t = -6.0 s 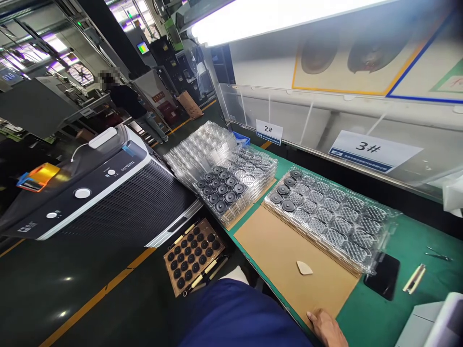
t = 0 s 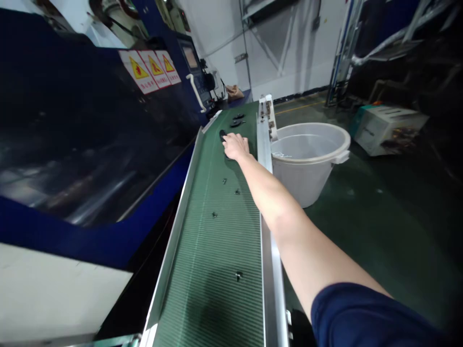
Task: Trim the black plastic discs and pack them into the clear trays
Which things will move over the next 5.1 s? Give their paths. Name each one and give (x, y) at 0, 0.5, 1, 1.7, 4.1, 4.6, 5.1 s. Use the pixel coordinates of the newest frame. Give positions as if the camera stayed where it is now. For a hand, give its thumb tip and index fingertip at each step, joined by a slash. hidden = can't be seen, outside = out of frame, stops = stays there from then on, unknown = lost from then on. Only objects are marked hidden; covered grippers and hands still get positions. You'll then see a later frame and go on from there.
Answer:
black plastic disc: (223, 135) (203, 227) outside hidden outside stops

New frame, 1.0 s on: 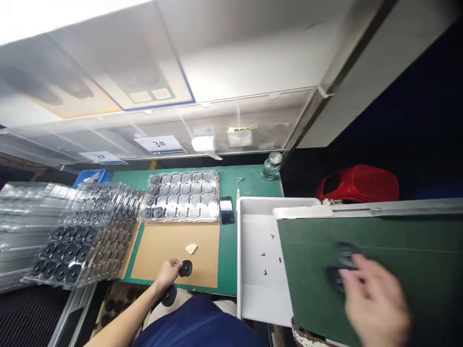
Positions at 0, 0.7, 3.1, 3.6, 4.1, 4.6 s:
black plastic disc: (169, 296) (155, 279) (159, 337) outside (163, 320) (154, 313)
black plastic disc: (185, 268) (175, 262) (182, 262) stops
black plastic disc: (347, 255) (194, 237) (204, 240) stops
black plastic disc: (337, 280) (192, 248) (198, 250) stops
left hand: (185, 260)/(181, 268) (175, 254)/(171, 260) (158, 309)/(163, 302) (163, 334)/(169, 329) (148, 346)/(160, 309) (135, 326)/(146, 307)
right hand: (311, 269)/(314, 257) (192, 242)/(192, 235) (225, 306)/(226, 302) outside (156, 322)/(162, 325) (147, 312)/(151, 321)

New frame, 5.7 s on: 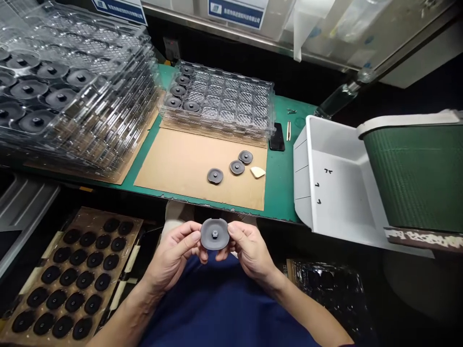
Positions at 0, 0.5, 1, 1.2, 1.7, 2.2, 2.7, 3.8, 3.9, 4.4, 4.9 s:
black plastic disc: (215, 234) (207, 234) (198, 246) (197, 246) (201, 237) (182, 238) (180, 238) (182, 239) (183, 241) (181, 244) (185, 249)
cream wedge-shaped sponge: (258, 173) (258, 173) (258, 173) (258, 173) (258, 173) (255, 173) (245, 194) (205, 230) (202, 240) (202, 234) (203, 238)
left hand: (204, 232)/(207, 235) (196, 233)/(202, 233) (174, 256)/(189, 248) (181, 257)/(190, 249) (203, 254)/(200, 216) (177, 256)/(182, 217) (179, 256)/(176, 218) (175, 251)/(180, 218) (173, 246)/(181, 219) (172, 233)/(187, 224) (178, 234)/(194, 230)
right hand: (228, 224)/(221, 240) (220, 223)/(214, 240) (213, 252)/(203, 242) (213, 252)/(202, 241) (211, 225)/(212, 243) (245, 180)/(245, 175) (254, 181)/(240, 193) (204, 238)/(199, 247) (202, 242)/(199, 252) (203, 241)/(202, 250) (202, 241)/(202, 248)

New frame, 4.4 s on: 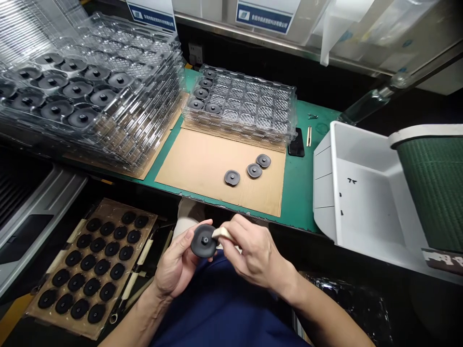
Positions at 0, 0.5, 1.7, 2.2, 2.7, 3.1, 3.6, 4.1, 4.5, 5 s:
black plastic disc: (204, 241) (207, 246) (201, 247) (199, 250) (194, 241) (186, 230) (185, 234) (177, 229) (184, 232) (192, 237)
cream wedge-shaped sponge: (221, 233) (220, 237) (189, 243) (185, 244) (186, 235) (189, 239) (183, 227) (182, 234) (183, 248) (196, 232)
left hand: (196, 229)/(209, 221) (201, 231)/(215, 228) (195, 226)/(209, 231) (194, 227)/(210, 239) (185, 229)/(201, 223) (175, 236)/(181, 211) (172, 237)/(183, 213) (173, 244)/(170, 212) (170, 235)/(181, 211) (182, 229)/(194, 216)
right hand: (226, 240)/(225, 249) (225, 240)/(224, 247) (206, 240)/(199, 237) (202, 243)/(195, 240) (201, 232)/(201, 233) (200, 235)/(207, 246) (192, 232)/(200, 239) (195, 233)/(200, 246) (198, 241)/(207, 252) (206, 236)/(213, 246)

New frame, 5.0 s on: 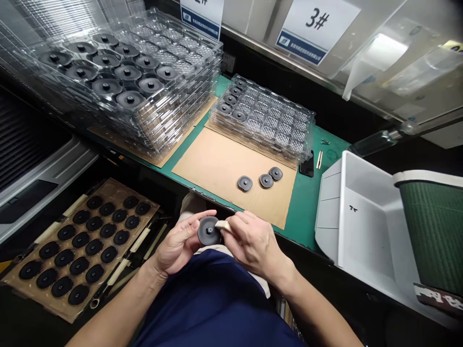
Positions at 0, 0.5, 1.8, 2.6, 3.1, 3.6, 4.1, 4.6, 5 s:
black plastic disc: (209, 230) (211, 247) (208, 247) (190, 233) (190, 226) (194, 233) (182, 245) (162, 249) (120, 209)
cream wedge-shaped sponge: (223, 226) (208, 238) (207, 234) (208, 223) (218, 248) (211, 254) (219, 253) (204, 254) (255, 219)
left hand: (202, 221)/(212, 211) (208, 224)/(222, 236) (205, 219)/(221, 228) (190, 232)/(201, 211) (192, 224)/(199, 206) (217, 233)/(213, 216) (216, 244)/(216, 215) (187, 232)/(192, 229) (122, 202)/(120, 206)
right hand: (226, 232)/(230, 242) (222, 236)/(217, 238) (218, 231)/(214, 231) (214, 223)/(218, 230) (215, 229)/(212, 242) (215, 235)/(216, 254) (218, 234)/(225, 251) (202, 238)/(208, 252) (255, 212)/(257, 211)

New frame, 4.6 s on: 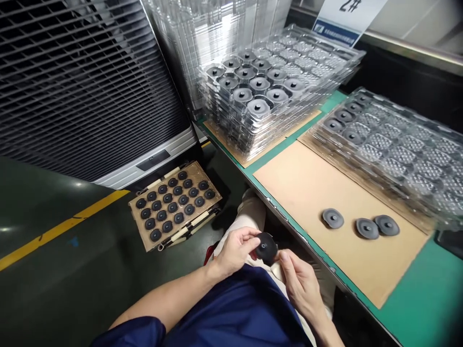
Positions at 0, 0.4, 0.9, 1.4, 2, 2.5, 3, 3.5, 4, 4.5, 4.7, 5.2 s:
black plastic disc: (265, 248) (202, 186) (186, 172) (225, 183) stops
black plastic disc: (332, 219) (332, 219) (332, 219) (332, 219) (348, 210) (325, 252) (324, 256) (321, 252) (312, 252) (304, 255) (309, 257) (312, 275)
cream wedge-shaped sponge: (278, 270) (337, 264) (340, 266) (334, 257) (347, 255) (340, 276) (384, 265) (358, 276) (350, 271) (338, 262) (338, 271) (337, 268)
left hand: (262, 236)/(262, 235) (203, 181)/(200, 183) (197, 171)/(193, 173) (259, 213)/(263, 213) (358, 224)/(356, 214) (345, 261)/(326, 237) (340, 279)/(332, 235) (336, 268)/(325, 228) (322, 244)/(319, 231) (316, 240)/(318, 241) (322, 246)/(324, 247) (327, 254)/(331, 265)
right hand: (282, 253)/(279, 270) (343, 256)/(340, 255) (347, 256)/(349, 260) (347, 252)/(344, 253) (357, 254)/(341, 248) (347, 257)/(328, 265) (383, 271)/(380, 251) (369, 285)/(355, 289) (358, 279)/(346, 284) (349, 276)/(336, 274) (346, 279)/(334, 277) (354, 282)/(337, 275)

